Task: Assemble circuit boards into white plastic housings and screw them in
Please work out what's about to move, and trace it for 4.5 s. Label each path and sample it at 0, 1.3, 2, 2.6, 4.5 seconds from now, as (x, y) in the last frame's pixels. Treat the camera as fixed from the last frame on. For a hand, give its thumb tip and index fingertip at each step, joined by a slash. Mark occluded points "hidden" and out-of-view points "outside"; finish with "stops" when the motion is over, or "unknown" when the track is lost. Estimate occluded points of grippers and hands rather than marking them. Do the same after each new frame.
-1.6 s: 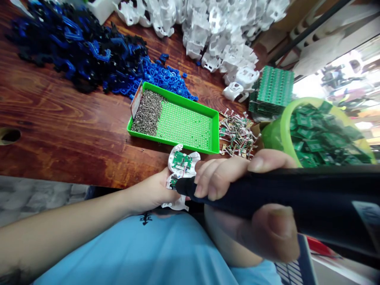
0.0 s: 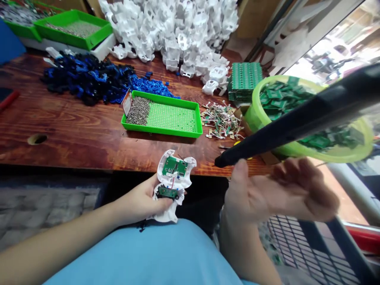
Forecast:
white housing with two circuit boards: (172, 184) (214, 218) (220, 220) (235, 228) (261, 216)
left hand: (179, 204)/(179, 182) (207, 238)/(213, 218) (213, 236)/(219, 217) (213, 234)/(239, 225) unknown
right hand: (235, 164)/(297, 170) (228, 242)/(220, 233) (233, 237)/(231, 233) (248, 241)/(247, 239) (263, 219)/(264, 211)

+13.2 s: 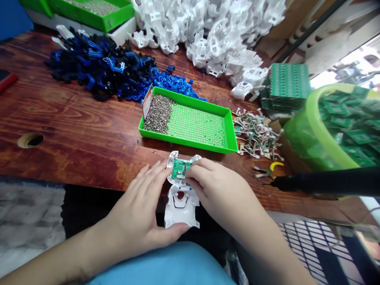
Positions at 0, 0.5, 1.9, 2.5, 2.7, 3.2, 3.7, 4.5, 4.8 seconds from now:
white plastic housing: (182, 190) (172, 231) (175, 260) (171, 247) (165, 245) (103, 242) (74, 249) (130, 234) (164, 233)
green circuit board: (182, 169) (175, 202) (178, 234) (175, 221) (171, 214) (110, 206) (82, 216) (129, 200) (162, 200)
small blue plastic button: hidden hidden hidden hidden hidden hidden hidden (167, 221) (182, 242)
left hand: (181, 220)/(173, 169) outside/(175, 224) (183, 240)/(182, 211) (182, 226)/(179, 207) (178, 225)/(176, 203) (118, 215)/(120, 194) (66, 243)/(99, 198) (126, 264)/(135, 188) (162, 268)/(162, 187)
right hand: (190, 179)/(190, 182) (185, 220)/(181, 220) (189, 229)/(188, 220) (184, 219)/(184, 207) (192, 214)/(194, 189) (143, 115)/(144, 116) (124, 93)/(128, 86) (169, 227)/(161, 222) (194, 255)/(179, 251)

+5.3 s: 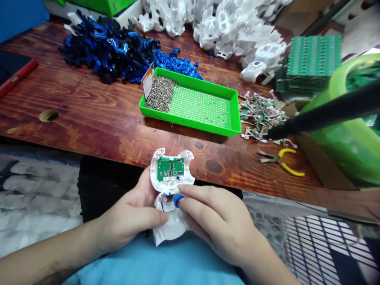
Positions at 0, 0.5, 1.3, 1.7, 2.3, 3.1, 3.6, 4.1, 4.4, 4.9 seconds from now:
white plastic housing: (171, 195) (169, 196) (164, 196) (164, 198) (167, 176) (187, 155) (187, 156) (187, 156) (187, 154) (185, 153)
green circuit board: (171, 169) (170, 170) (162, 170) (163, 172) (166, 153) (186, 138) (186, 139) (185, 140) (187, 139) (188, 140)
small blue plastic button: (178, 200) (168, 202) (165, 201) (167, 204) (165, 182) (185, 161) (185, 162) (185, 161) (184, 161) (181, 161)
left hand: (173, 213)/(172, 160) (165, 225)/(173, 164) (166, 222)/(168, 164) (166, 223)/(169, 164) (171, 191)/(172, 151) (192, 152)/(179, 124) (194, 155)/(173, 128) (192, 158)/(172, 127) (186, 161)/(162, 124) (247, 123)/(271, 123)
right hand: (184, 207)/(177, 196) (172, 214)/(167, 212) (167, 207)/(163, 203) (171, 213)/(164, 204) (230, 185)/(233, 181) (247, 138)/(241, 130) (247, 137)/(246, 129) unknown

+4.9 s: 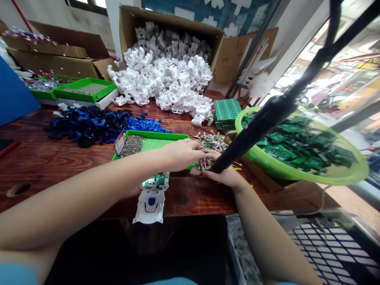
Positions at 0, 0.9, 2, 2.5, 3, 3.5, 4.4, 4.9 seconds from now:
narrow circuit board with wires: (203, 165) (185, 186) (160, 252) (155, 260) (153, 260) (145, 251) (138, 269) (127, 272)
left hand: (194, 160)/(208, 157) (175, 188)/(175, 191) (136, 252)/(153, 249) (129, 262)/(149, 255) (133, 254)/(147, 255) (129, 253)/(144, 249) (114, 250)/(134, 251) (132, 241)/(146, 243)
right hand: (202, 171)/(200, 158) (246, 190)/(264, 173) (173, 246)/(164, 245) (168, 251)/(160, 254) (166, 253)/(159, 255) (161, 251)/(150, 247) (153, 269)/(141, 268) (146, 276)/(134, 273)

